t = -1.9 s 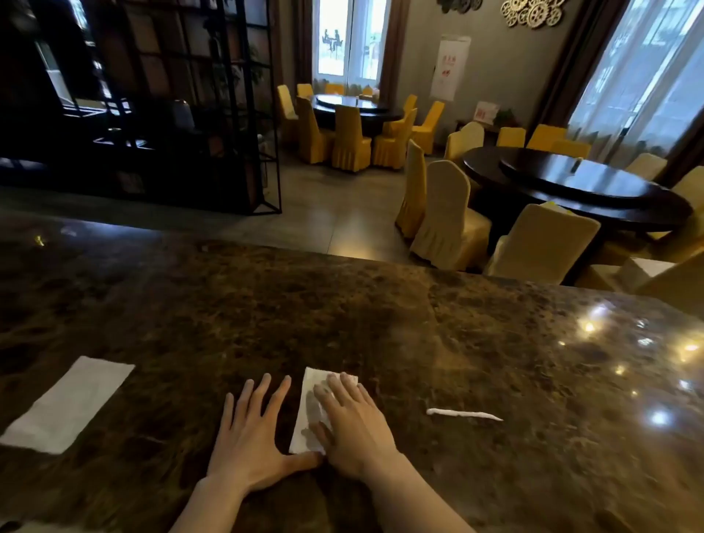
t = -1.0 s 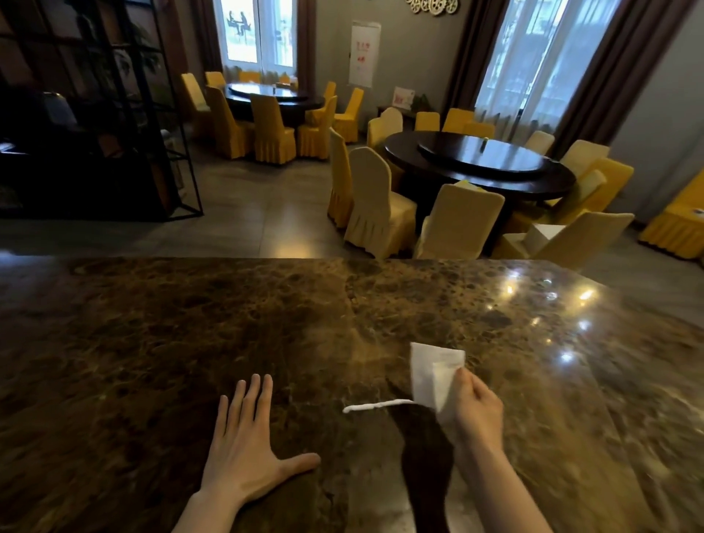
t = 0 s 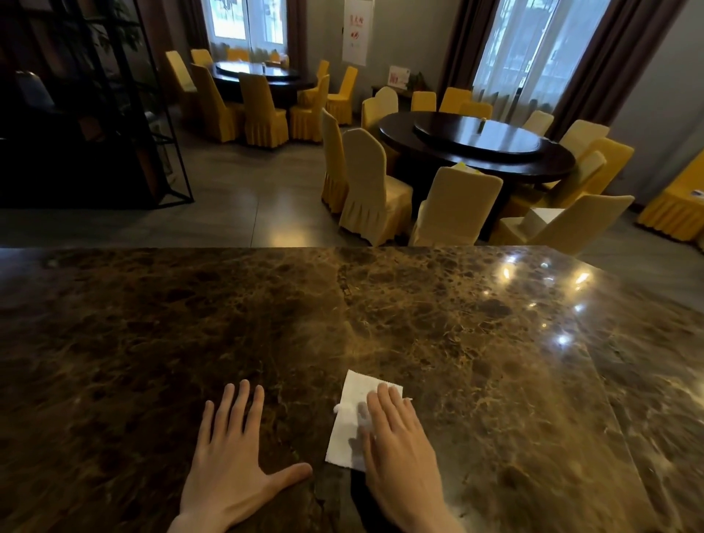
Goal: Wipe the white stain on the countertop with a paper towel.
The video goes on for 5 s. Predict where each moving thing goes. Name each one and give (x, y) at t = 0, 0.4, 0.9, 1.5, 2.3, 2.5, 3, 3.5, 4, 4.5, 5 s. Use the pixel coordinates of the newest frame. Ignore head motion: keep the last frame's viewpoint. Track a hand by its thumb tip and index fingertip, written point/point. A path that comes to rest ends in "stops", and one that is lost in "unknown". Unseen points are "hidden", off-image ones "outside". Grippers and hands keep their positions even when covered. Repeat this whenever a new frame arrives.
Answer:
white paper towel: (361, 419) (344, 399) (405, 387) (406, 390) (406, 408) (443, 386) (434, 392) (363, 399) (362, 383) (368, 412) (370, 412)
left hand: (311, 464)/(253, 382) (311, 464)/(254, 381) (311, 463)/(255, 382) (311, 462)/(256, 380) (310, 462)/(255, 381) (310, 461)/(255, 381) (312, 461)/(255, 380) (310, 462)/(255, 381) (308, 459)/(254, 380) (319, 451)/(267, 373) (312, 458)/(258, 378)
right hand: (361, 424)/(371, 384) (320, 423)/(328, 375) (388, 400)/(402, 367) (421, 391)/(418, 385) (403, 461)/(398, 425) (442, 407)/(430, 395) (426, 413)/(422, 412) (371, 421)/(358, 403) (360, 406)/(353, 411) (356, 462)/(351, 447) (382, 418)/(366, 399)

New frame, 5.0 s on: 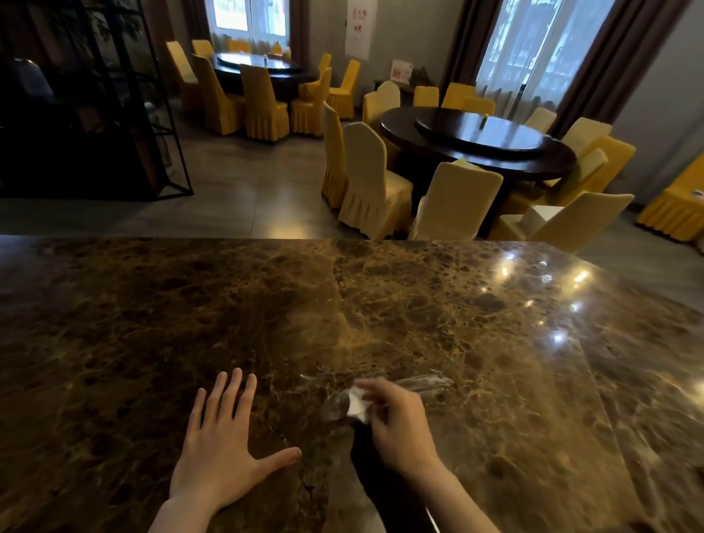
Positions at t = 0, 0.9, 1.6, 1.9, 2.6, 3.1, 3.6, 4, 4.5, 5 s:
white paper towel: (357, 403) (397, 385) (379, 397) (462, 372) (455, 384) (367, 396) (340, 407) (334, 396) (330, 387) (312, 394)
right hand: (370, 409)/(354, 390) (398, 392)/(390, 396) (387, 397)/(379, 400) (470, 374)/(464, 374) (460, 388)/(452, 386) (367, 401)/(361, 410) (352, 427)/(340, 432) (341, 413)/(329, 418) (335, 392)/(327, 397) (318, 401)/(310, 396)

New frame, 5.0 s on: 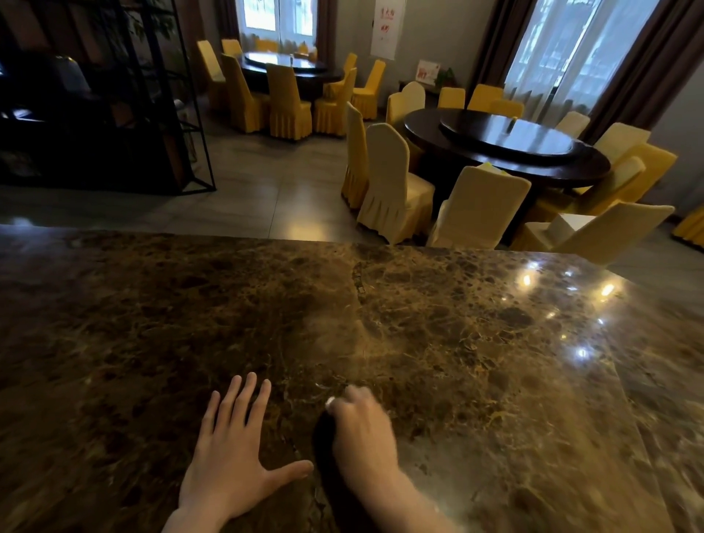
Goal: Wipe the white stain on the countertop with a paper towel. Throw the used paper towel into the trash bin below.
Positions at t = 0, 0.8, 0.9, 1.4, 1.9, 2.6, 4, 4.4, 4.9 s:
white paper towel: (330, 403) (380, 393) (380, 376) (347, 360) (370, 373) (403, 391) hidden hidden (413, 461)
right hand: (336, 412)/(328, 406) (383, 390)/(383, 396) (386, 373)/(380, 373) (349, 355)/(346, 346) (379, 386)/(377, 388) (413, 400)/(404, 399) (373, 391)/(362, 391) (343, 422)/(327, 423) (418, 465)/(420, 471)

